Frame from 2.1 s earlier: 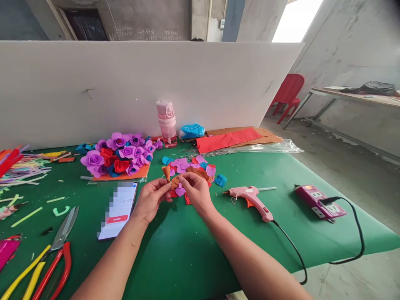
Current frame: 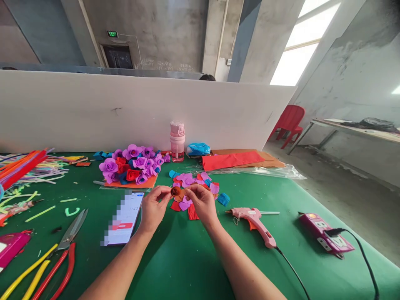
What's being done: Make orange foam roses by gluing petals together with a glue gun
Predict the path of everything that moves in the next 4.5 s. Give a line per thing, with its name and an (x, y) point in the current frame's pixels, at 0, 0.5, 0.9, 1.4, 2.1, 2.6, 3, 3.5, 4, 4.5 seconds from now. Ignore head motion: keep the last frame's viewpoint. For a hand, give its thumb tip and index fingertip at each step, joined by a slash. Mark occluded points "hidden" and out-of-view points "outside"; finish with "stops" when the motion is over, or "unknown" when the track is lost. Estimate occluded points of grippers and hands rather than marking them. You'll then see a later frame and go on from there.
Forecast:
orange foam rose bud on a wire stem: (176, 193) (163, 181) (166, 180) (178, 186) (182, 190) (172, 188) (186, 199) (190, 197) (179, 207) (176, 207)
orange foam petal: hidden hidden hidden (200, 190) (195, 191) (181, 197) (190, 204) (196, 221) (189, 239) (187, 239)
left hand: (173, 193)/(172, 194) (171, 193)/(167, 194) (172, 192)/(169, 193) (179, 197)/(175, 198) (182, 200)/(178, 202) (187, 203)/(181, 198) (188, 220)/(189, 215) (194, 219)/(187, 215) (193, 238)/(187, 230) (189, 236)/(185, 231)
right hand: (186, 190)/(185, 193) (186, 191)/(188, 193) (203, 184)/(202, 187) (205, 195)/(206, 196) (204, 195)/(201, 196) (185, 196)/(190, 195) (184, 216)/(188, 209) (208, 212)/(207, 208) (256, 233)/(266, 237) (253, 222)/(246, 226)

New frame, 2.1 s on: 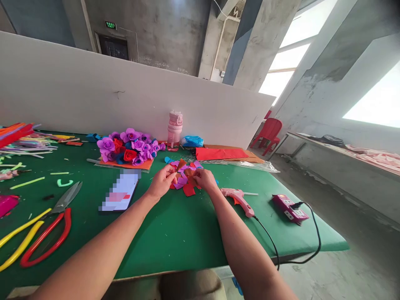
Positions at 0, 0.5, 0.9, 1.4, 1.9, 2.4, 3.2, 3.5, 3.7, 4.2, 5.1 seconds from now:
orange foam rose bud on a wire stem: (181, 165) (172, 161) (185, 170) (188, 169) (177, 179) (173, 180) stops
orange foam petal: (189, 173) (180, 169) (188, 174) (192, 189) (184, 206) stops
pink hot glue gun: (238, 197) (238, 197) (238, 197) (238, 197) (240, 198) (239, 187) (204, 202) (205, 202) (205, 202) (203, 202) (209, 200)
left hand: (180, 173)/(176, 175) (186, 173)/(179, 172) (186, 186)/(186, 184) (191, 186)/(184, 185) (188, 204)/(183, 199) (184, 204)/(181, 199) (182, 206)/(180, 202) (182, 206)/(181, 202) (182, 206)/(184, 201) (182, 207)/(182, 202) (181, 207)/(179, 201)
right hand: (197, 177)/(194, 178) (184, 165)/(188, 169) (183, 181)/(185, 181) (203, 180)/(202, 181) (240, 205)/(247, 209) (239, 189)/(233, 194) (201, 214)/(204, 219) (202, 213)/(206, 220) (202, 214)/(206, 219) (201, 214)/(204, 218) (207, 211)/(214, 216)

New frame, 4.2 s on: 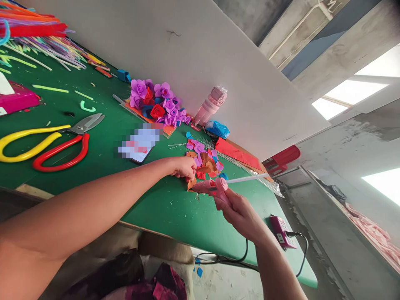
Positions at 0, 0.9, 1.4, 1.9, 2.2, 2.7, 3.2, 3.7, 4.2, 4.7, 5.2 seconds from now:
orange foam rose bud on a wire stem: (191, 155) (191, 155) (191, 155) (191, 155) (191, 155) (191, 155) (191, 155) (191, 155) (193, 156) (214, 141) (211, 130)
orange foam petal: (191, 183) (192, 185) (192, 184) (192, 184) (192, 184) (192, 185) (192, 184) (190, 184) (196, 182) (206, 161) (209, 150)
pink hot glue gun: (215, 188) (221, 189) (217, 189) (222, 188) (221, 189) (224, 188) (218, 188) (214, 187) (247, 195) (234, 190) (240, 199)
left hand: (192, 184)/(193, 179) (190, 183)/(192, 177) (192, 184)/(192, 178) (191, 185)/(191, 178) (192, 185)/(193, 178) (191, 185)/(192, 177) (192, 185)/(193, 179) (191, 185)/(193, 177) (200, 183)/(195, 175) (210, 158)/(202, 156) (210, 142)/(203, 146)
right hand: (216, 199)/(214, 204) (221, 199)/(224, 206) (217, 199)/(219, 207) (223, 197)/(224, 204) (221, 199)/(224, 208) (222, 198)/(227, 207) (217, 197)/(220, 205) (213, 197)/(217, 206) (252, 199)/(241, 206) (232, 175)/(228, 179) (212, 150)/(205, 151)

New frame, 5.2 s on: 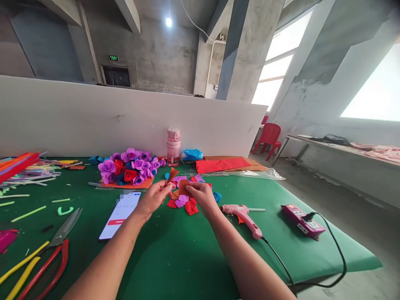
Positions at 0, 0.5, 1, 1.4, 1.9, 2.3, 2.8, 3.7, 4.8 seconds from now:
orange foam rose bud on a wire stem: (173, 174) (181, 177) (187, 181) (188, 182) (189, 184) (189, 184) (189, 183) (184, 184) (183, 183)
orange foam petal: (184, 187) (194, 184) (193, 181) (194, 182) (193, 184) (192, 185) (191, 184) (185, 185) (184, 184)
left hand: (175, 186)/(175, 189) (183, 188)/(176, 191) (189, 193)/(184, 194) (191, 197)/(187, 197) (192, 197)/(187, 198) (192, 198)/(187, 198) (191, 198)/(186, 198) (189, 197)/(184, 197) (188, 196)/(182, 197)
right hand: (186, 187)/(182, 189) (195, 182)/(192, 186) (195, 181)/(191, 186) (195, 182)/(190, 187) (193, 183)/(188, 189) (192, 185)/(186, 188) (193, 184)/(187, 189) (187, 191)/(181, 191) (187, 190)/(183, 196)

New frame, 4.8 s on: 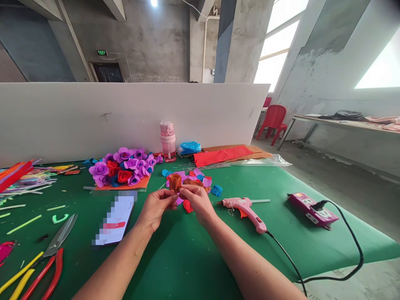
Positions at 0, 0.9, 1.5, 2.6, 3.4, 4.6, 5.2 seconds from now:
orange foam rose bud on a wire stem: (175, 182) (179, 182) (174, 183) (172, 185) (168, 181) stops
left hand: (181, 196)/(176, 197) (182, 197)/(179, 195) (175, 190)/(177, 193) stops
right hand: (179, 189)/(176, 195) (176, 191)/(175, 193) (174, 193)/(171, 198) (170, 197)/(171, 204) (176, 192)/(176, 188) (178, 196)/(169, 188) (180, 185)/(182, 190)

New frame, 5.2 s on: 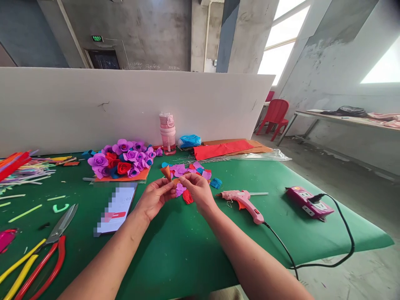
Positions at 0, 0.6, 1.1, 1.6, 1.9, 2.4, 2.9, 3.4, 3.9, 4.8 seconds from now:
orange foam rose bud on a wire stem: (166, 172) (174, 176) (175, 178) (172, 179) stops
pink hot glue gun: (242, 199) (242, 199) (243, 194) (220, 183) (201, 182) (191, 184) stops
left hand: (176, 183)/(172, 184) (180, 189)/(174, 188) stops
right hand: (181, 177)/(182, 182) (268, 191)/(267, 198) (245, 206)/(252, 208) (229, 192)/(222, 197) (208, 196)/(203, 192) (198, 198)/(194, 188) stops

